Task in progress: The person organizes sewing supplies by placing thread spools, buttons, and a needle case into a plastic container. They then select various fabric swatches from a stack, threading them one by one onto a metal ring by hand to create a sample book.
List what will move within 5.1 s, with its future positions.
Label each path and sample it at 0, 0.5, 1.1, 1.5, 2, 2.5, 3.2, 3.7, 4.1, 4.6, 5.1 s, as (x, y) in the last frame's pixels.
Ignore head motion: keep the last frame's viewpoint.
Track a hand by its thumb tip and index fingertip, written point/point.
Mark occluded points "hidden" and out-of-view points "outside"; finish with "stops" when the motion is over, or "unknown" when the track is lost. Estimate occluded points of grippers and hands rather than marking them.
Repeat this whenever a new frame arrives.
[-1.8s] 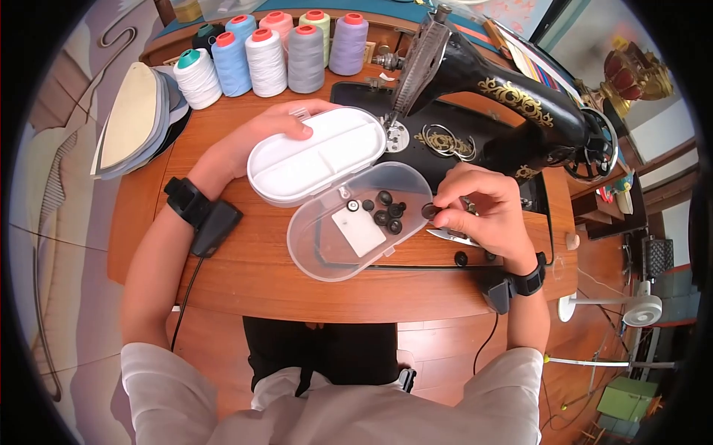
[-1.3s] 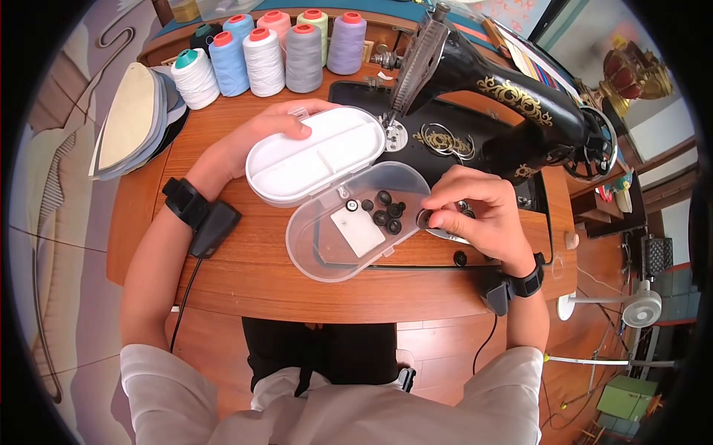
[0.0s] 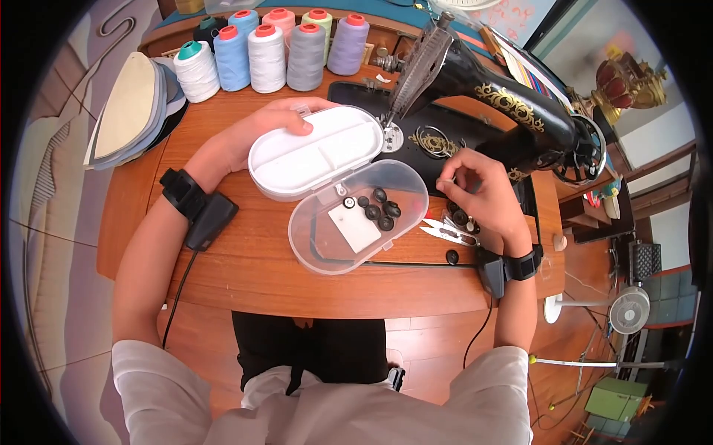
large gold-rimmed button: hidden (435, 200) (373, 228) stops
black button: hidden hidden hidden hidden (449, 201) (422, 205) hidden hidden hidden hidden hidden
thin dark button: hidden hidden hidden hidden hidden hidden hidden (460, 187) (452, 185) (438, 192) hidden
right hand: (445, 193)/(446, 184) (440, 199)/(442, 188) (442, 181)/(441, 175) (457, 195)/(454, 188) (454, 198)/(451, 192) (432, 207)/(436, 203) (454, 193)/(453, 187) (461, 194)/(463, 185) (454, 193)/(457, 185) (443, 202)/(440, 188) (455, 173)/(450, 168)

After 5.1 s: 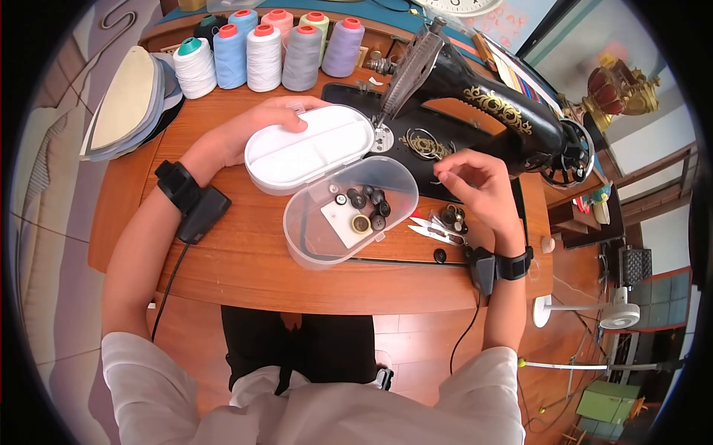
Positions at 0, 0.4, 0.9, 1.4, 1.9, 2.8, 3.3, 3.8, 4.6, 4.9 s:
bronze patterned button: hidden hidden (440, 198) (428, 188) (437, 190) (360, 207) stops
small gold-rimmed button: hidden hidden hidden (449, 205) (449, 205) (449, 205) (451, 204) (454, 196) (389, 214) (389, 214)
right hand: (443, 173)/(439, 167) (448, 220)/(441, 211) (440, 205)/(439, 201) (430, 186)/(432, 179) (432, 182)/(437, 175) (447, 180)/(444, 169) (451, 212)/(454, 204) (452, 200)/(456, 191) (428, 179)/(433, 173) (454, 189)/(458, 183)

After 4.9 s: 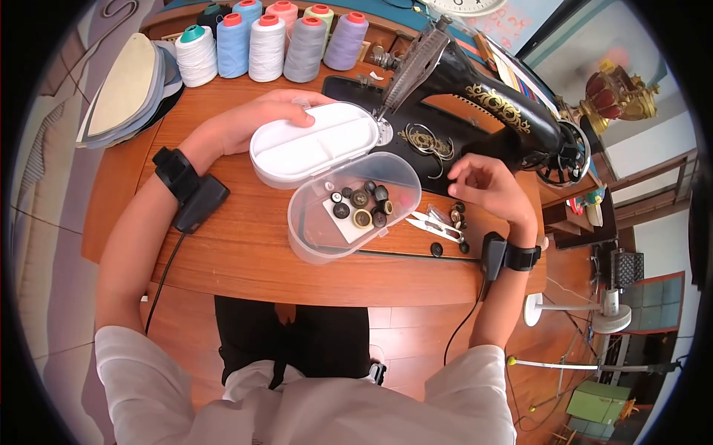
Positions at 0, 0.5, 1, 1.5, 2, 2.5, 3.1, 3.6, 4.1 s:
dark button with gold rim: (455, 214) (453, 207) (448, 202) (445, 202) (424, 196) (382, 212) stops
dark round button: (460, 207) (460, 207) (460, 207) (460, 207) (460, 207) (460, 207) (461, 205) (448, 181) (432, 188)
right hand: (453, 184)/(456, 178) (454, 205)/(454, 200) (455, 202)/(453, 198) (448, 204)/(450, 202) (424, 199)/(433, 191) (457, 157)/(459, 156) (459, 210)/(463, 204) (446, 188)/(448, 179) (428, 197)/(442, 189)

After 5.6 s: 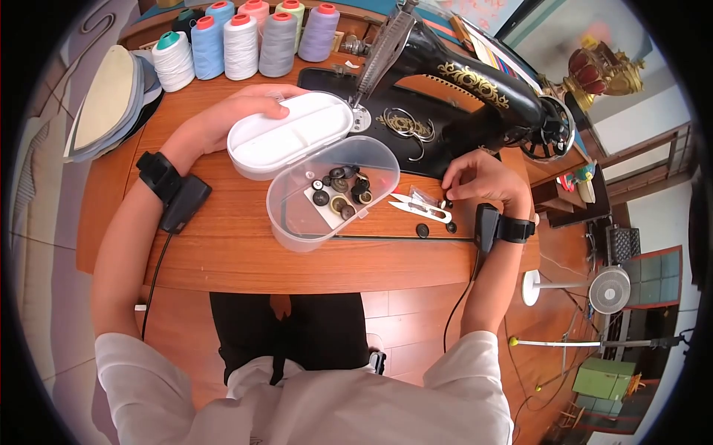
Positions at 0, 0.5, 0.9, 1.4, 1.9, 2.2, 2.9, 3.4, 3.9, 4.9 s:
small black button: (447, 194) (445, 184) (429, 167) (399, 173) hidden hidden hidden hidden hidden hidden
small cream and brown button: (442, 204) (442, 204) (442, 204) (442, 204) (442, 204) (442, 204) (432, 196) (413, 177) (361, 192) (361, 192)
small black button: (450, 206) (450, 206) (450, 206) (450, 206) (450, 206) (450, 206) hidden hidden hidden (444, 188)
right hand: (450, 196)/(445, 189) (450, 187)/(445, 180) (433, 172)/(434, 166) (404, 177)/(399, 168) (415, 156)/(414, 156) (441, 189)/(438, 184) (436, 200)/(430, 191) (413, 180)/(412, 173) (406, 170)/(399, 164) (449, 185)/(443, 181)

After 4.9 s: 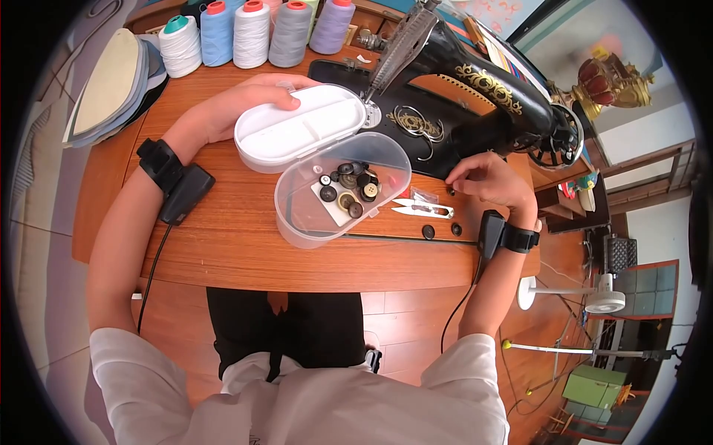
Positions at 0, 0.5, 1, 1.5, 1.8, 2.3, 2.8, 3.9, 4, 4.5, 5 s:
small black button: (451, 190) (448, 175) (412, 168) hidden hidden hidden hidden hidden hidden hidden hidden
large black button: (428, 231) (428, 231) (428, 231) (428, 231) (428, 231) (426, 230) (425, 227) (429, 166) (421, 167) (359, 194) (359, 194)
right hand: (457, 188)/(451, 183) (451, 181)/(452, 172) (411, 177)/(408, 161) (425, 173)/(424, 162) (440, 227)/(433, 214) (434, 232)/(425, 223) (434, 234)/(422, 221) (425, 177)/(440, 164) (422, 179)/(428, 163) (461, 212)/(461, 196) (455, 233)/(456, 221)

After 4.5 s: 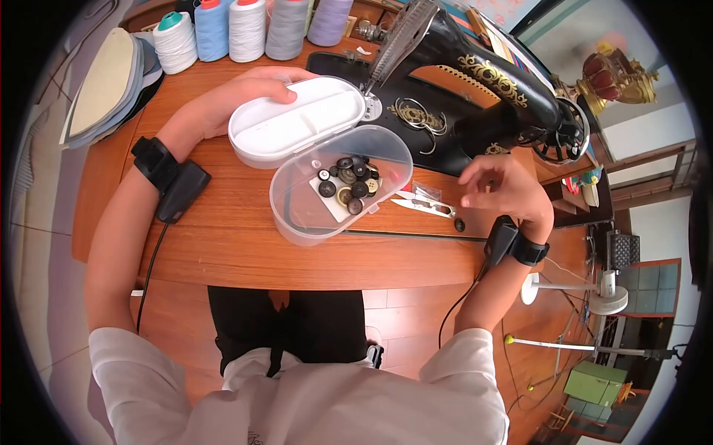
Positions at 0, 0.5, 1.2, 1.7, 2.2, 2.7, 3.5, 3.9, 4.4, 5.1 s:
clear plastic box with white tray: (320, 154) (321, 154) (323, 155) (320, 154) (319, 154) (320, 154) (339, 187) (338, 199) (338, 200) (336, 193)
small black button: (459, 225) (457, 220) (366, 117) hidden hidden hidden hidden hidden hidden hidden
red oval tailor's chalk: (394, 175) (394, 175) (394, 175) (394, 175) (394, 175) (405, 170) (364, 143) (330, 179) (320, 180) (308, 175)
left hand: (296, 95)/(322, 85) (294, 95)/(320, 83) (295, 100)/(321, 89) (297, 97)/(322, 84) (295, 97)/(320, 86) (296, 99)/(321, 86) (321, 112)/(343, 110) (330, 119)/(353, 120) (327, 125)/(349, 119) (323, 119)/(345, 118)
right hand: (465, 207)/(464, 191) (458, 229)/(460, 217) (388, 122)/(384, 110) (397, 140)/(394, 134) (409, 160)/(413, 159) (397, 187)/(395, 165) (371, 148)/(371, 140) (353, 185)/(341, 175) (349, 178)/(326, 175) (436, 118)/(428, 116)

